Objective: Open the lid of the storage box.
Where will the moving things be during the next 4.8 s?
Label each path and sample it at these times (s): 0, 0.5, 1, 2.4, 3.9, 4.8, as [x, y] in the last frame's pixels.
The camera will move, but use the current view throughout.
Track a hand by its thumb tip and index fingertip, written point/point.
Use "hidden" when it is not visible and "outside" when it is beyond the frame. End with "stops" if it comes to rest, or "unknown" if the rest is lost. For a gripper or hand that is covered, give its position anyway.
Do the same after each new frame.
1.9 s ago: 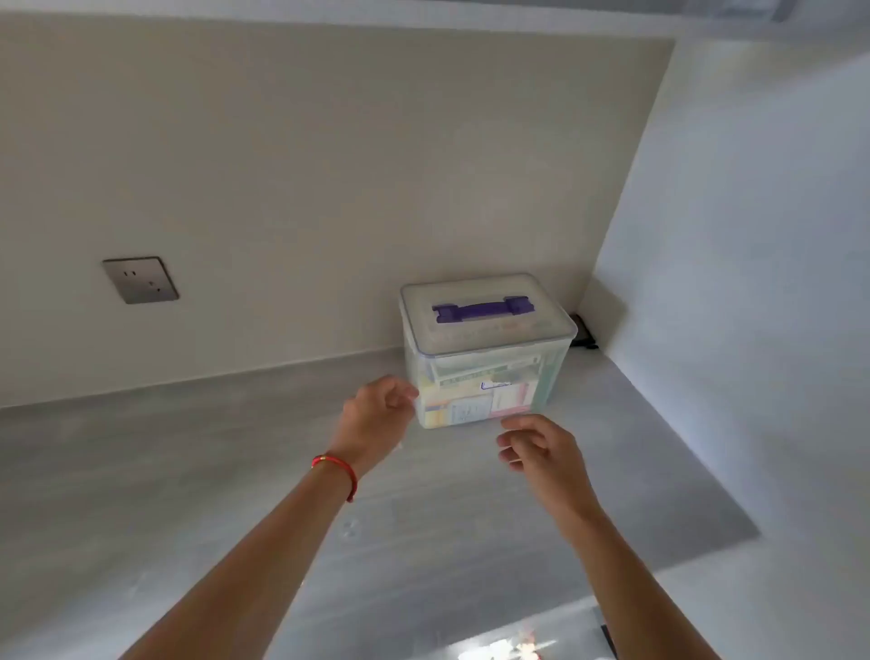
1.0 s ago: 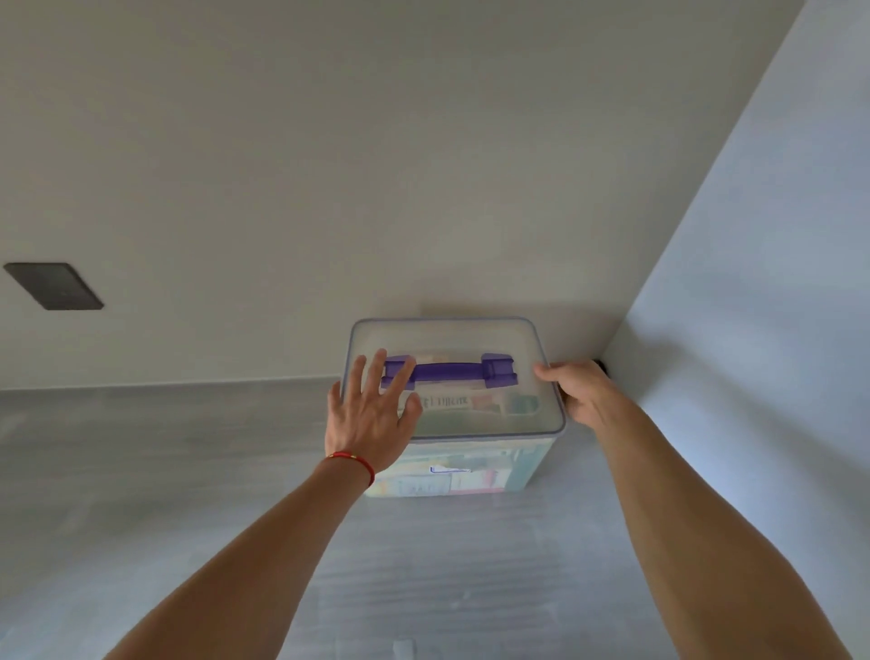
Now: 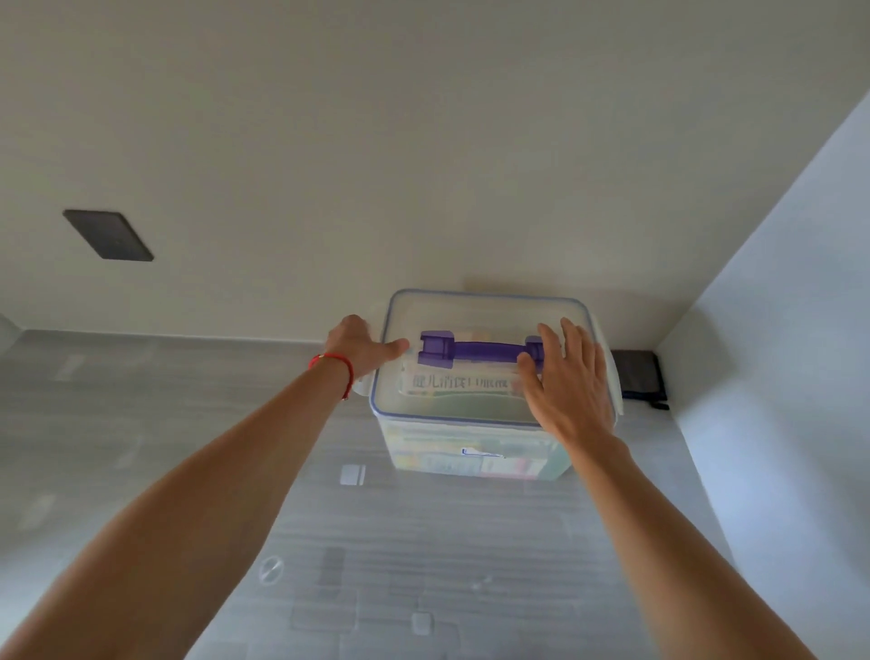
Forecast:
clear plastic lid with purple handle: [487, 355] [493, 358] [488, 364] [489, 354] [540, 331] [674, 613]
left hand: [407, 342]/[369, 338] [467, 349]/[469, 317] [472, 348]/[471, 315] [431, 428]/[456, 388] [419, 314]/[397, 282] [656, 514]/[657, 452]
right hand: [528, 355]/[543, 329] [522, 311]/[535, 302] [508, 281]/[514, 299] [547, 410]/[537, 392] [681, 387]/[679, 381] outside

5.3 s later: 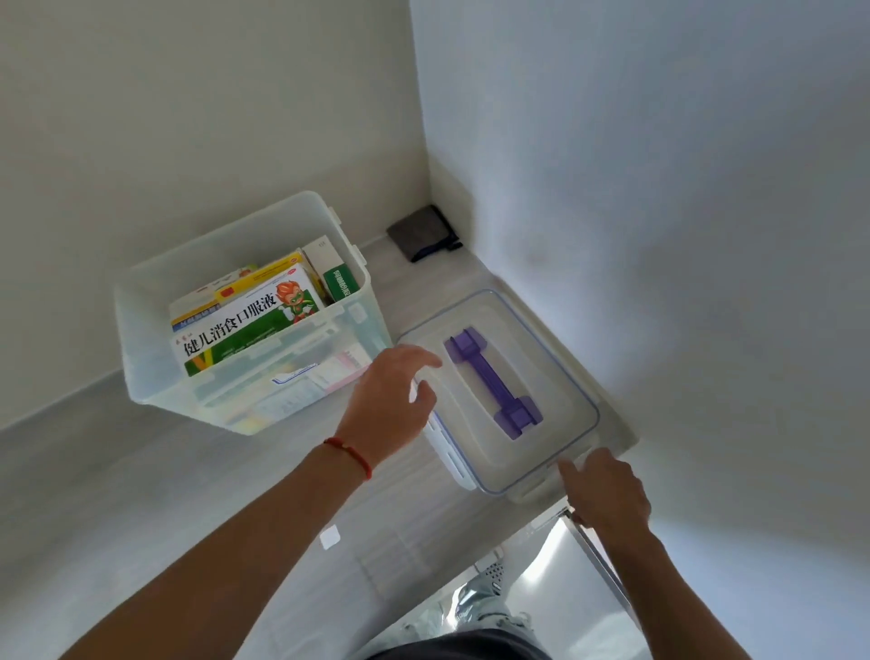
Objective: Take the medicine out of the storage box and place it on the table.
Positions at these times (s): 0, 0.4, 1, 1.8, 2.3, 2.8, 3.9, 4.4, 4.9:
large green and white medicine box with cartoon figure: [247, 323] [247, 323] [222, 345] [117, 489] [251, 499] [185, 494] stops
yellow medicine box: [262, 276] [262, 276] [262, 276] [262, 276] [262, 276] [262, 276] [240, 498] [237, 482] [111, 511]
left hand: [422, 381]/[438, 361] [223, 402]/[210, 374] [203, 373]/[204, 380] outside/[43, 506] [189, 514]/[209, 509] [157, 436]/[158, 394] [214, 526]/[208, 515] [228, 509]/[223, 491] [143, 462]/[153, 426]
right hand: [566, 458]/[579, 479] [343, 341]/[320, 300] [275, 307]/[295, 295] [297, 392]/[272, 368] [320, 453]/[321, 435] [268, 278]/[250, 246] [318, 464]/[309, 445] [339, 472]/[329, 445] [275, 303]/[263, 294]

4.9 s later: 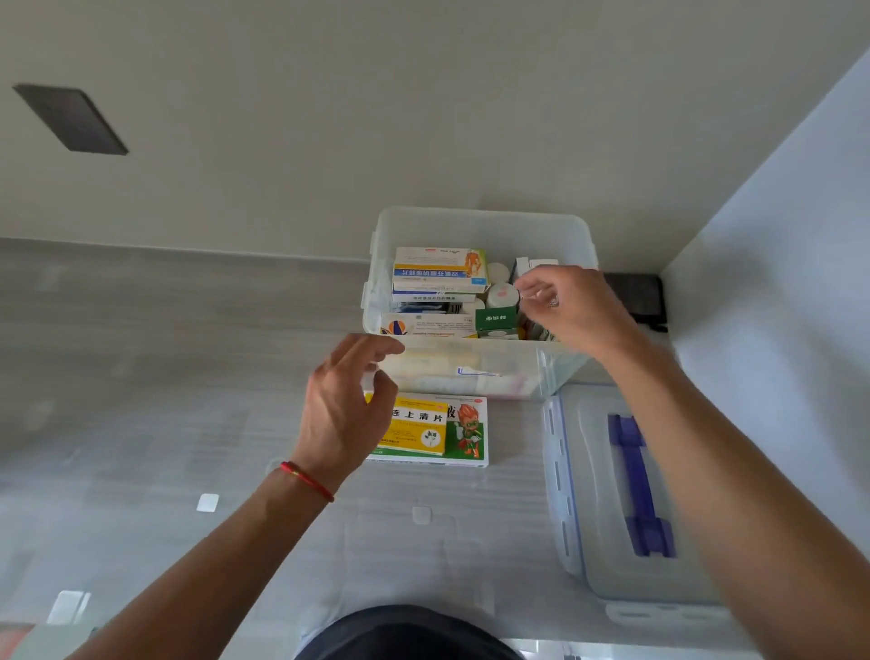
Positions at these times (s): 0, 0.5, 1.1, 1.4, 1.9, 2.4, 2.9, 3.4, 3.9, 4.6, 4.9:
small white medicine box with dark green top: [498, 321] [512, 285] [568, 374] [524, 447] [504, 435] stops
long green and white medicine box: [566, 325] [566, 325] [566, 325] [566, 325] [566, 325] [565, 314] [559, 320] [592, 319] [429, 428] [425, 404] [425, 404]
left hand: [374, 373]/[398, 350] [379, 366]/[406, 334] [388, 405]/[416, 378] [395, 428]/[421, 405] [412, 462]/[438, 423] [413, 459]/[435, 414] [403, 459]/[418, 415] [498, 408]/[485, 359] [382, 444]/[367, 422] [345, 364]/[361, 338] [406, 285]/[412, 266]
right hand: [524, 301]/[516, 286] [523, 278]/[518, 253] [608, 358]/[593, 317] [533, 411]/[517, 401] [511, 451]/[515, 420] [551, 333]/[566, 303] [545, 319]/[564, 299] [652, 252]/[638, 199] [491, 412]/[483, 412] [495, 355]/[481, 356] [472, 277]/[467, 255]

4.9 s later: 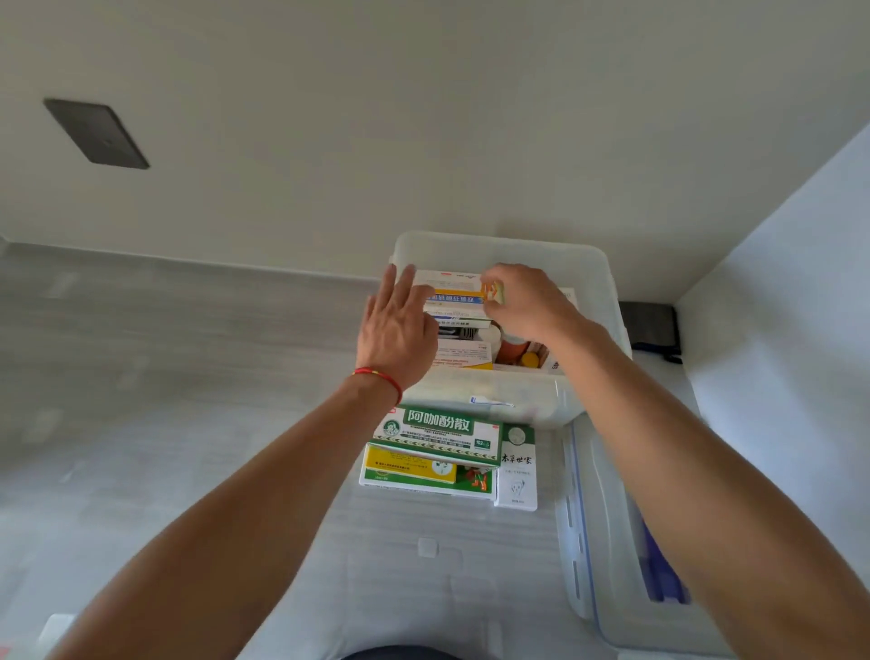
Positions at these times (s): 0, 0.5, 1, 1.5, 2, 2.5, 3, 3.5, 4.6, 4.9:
white medicine box with blue and orange stripes: [455, 291] [447, 300] [460, 318] [401, 502] [406, 525] [405, 521] [405, 521] [405, 521] hidden hidden
white medicine box with blue and green panels: hidden hidden hidden [447, 310] [447, 310] [446, 307] [446, 297] [445, 425] [407, 522] [407, 522]
left hand: [423, 312]/[429, 292] [428, 305]/[421, 281] [418, 293]/[403, 259] [370, 482]/[374, 449] [385, 507]/[362, 496] [410, 317]/[421, 287] [416, 325]/[418, 283] [389, 396]/[389, 383] [396, 301]/[413, 274] [410, 296]/[410, 257]
right hand: [489, 305]/[485, 282] [451, 324]/[464, 282] [468, 369]/[485, 278] [446, 529]/[446, 504] [454, 530]/[450, 507] [481, 302]/[480, 279] [458, 327]/[471, 281] [462, 486]/[473, 377] [493, 310]/[491, 303] [460, 308]/[451, 289]

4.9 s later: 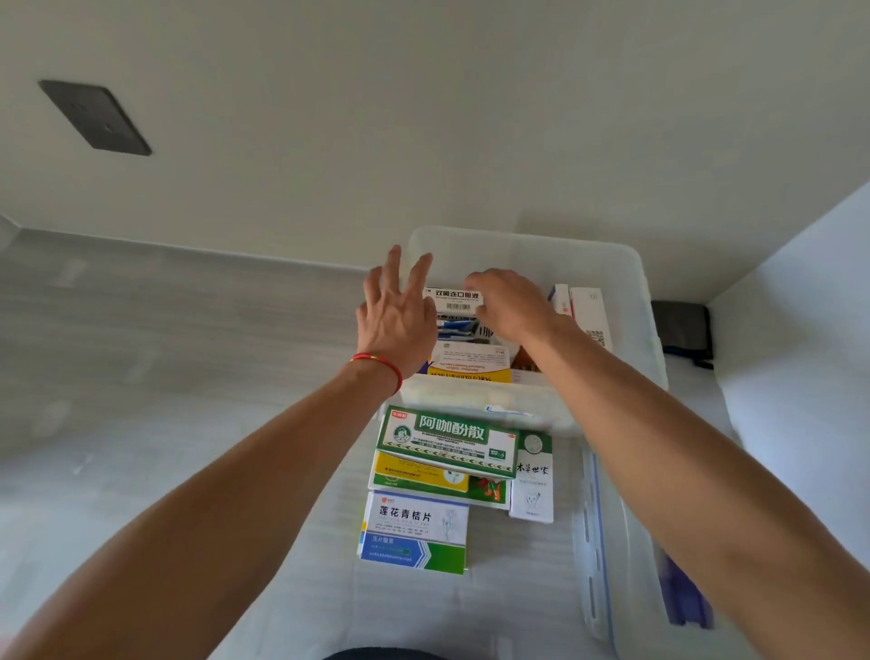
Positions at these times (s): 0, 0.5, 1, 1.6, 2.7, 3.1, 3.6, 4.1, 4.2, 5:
blue and white medicine box with leaf picture: [454, 301] [455, 296] [541, 416] [499, 564] stops
bunch of white and blue medicine sachets: [459, 329] [459, 329] [459, 329] [459, 329] [450, 330] [447, 320] [446, 330] [446, 328] [448, 326] [526, 365]
left hand: [424, 298]/[424, 255] [423, 295]/[429, 255] [462, 422]/[470, 389] [372, 549]/[374, 501] [403, 316]/[418, 271] [409, 314]/[417, 271] [412, 315]/[418, 272] [413, 316]/[418, 272] [412, 316]/[418, 273] [538, 380]/[521, 334]
right hand: [476, 309]/[467, 288] [487, 303]/[483, 285] [599, 423]/[595, 406] [523, 598]/[522, 618] [456, 338]/[452, 316] [444, 320]/[444, 307] [448, 346]/[433, 316] [453, 334]/[443, 308] [455, 324]/[444, 303] [530, 341]/[528, 302]

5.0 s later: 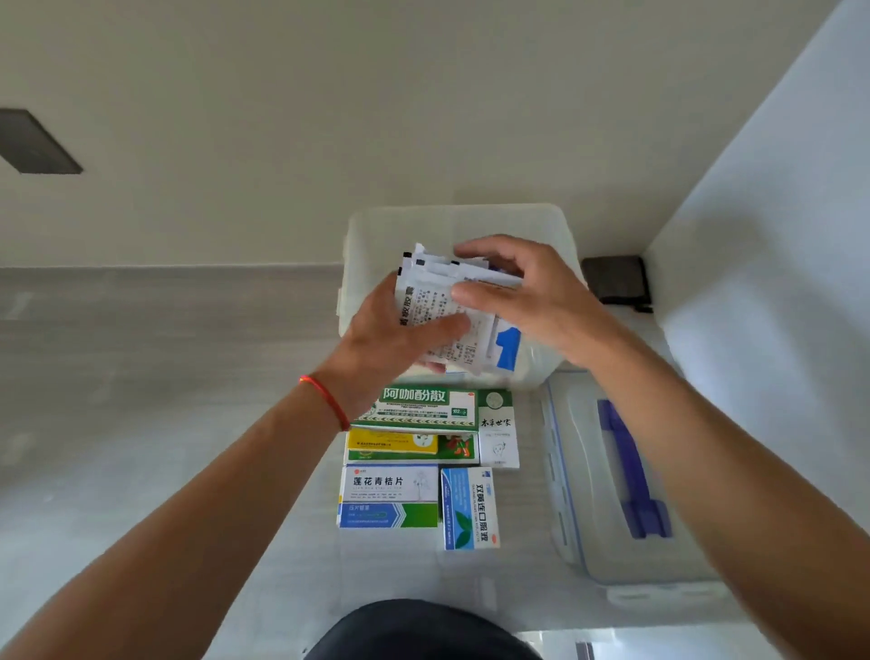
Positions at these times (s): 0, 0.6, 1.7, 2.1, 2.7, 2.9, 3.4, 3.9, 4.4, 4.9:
bunch of white and blue medicine sachets: [459, 313] [514, 498] [530, 518] stops
small white pill bottle: [458, 311] [458, 311] [458, 311] [458, 311] [464, 266] [507, 281] [535, 399] [530, 402] stops
left hand: [468, 322]/[452, 287] [547, 517]/[540, 487] [438, 449]/[452, 433] [406, 289]/[419, 277] [404, 300]/[409, 284] [423, 302]/[421, 299] [435, 311]/[421, 310] stops
right hand: [453, 286]/[452, 256] [529, 485]/[541, 459] [534, 474]/[534, 458] [502, 277]/[490, 267] [475, 270]/[466, 242] [535, 275]/[526, 245] [544, 410]/[543, 387] [533, 414]/[532, 385] [528, 296]/[524, 292] [483, 300]/[490, 268]

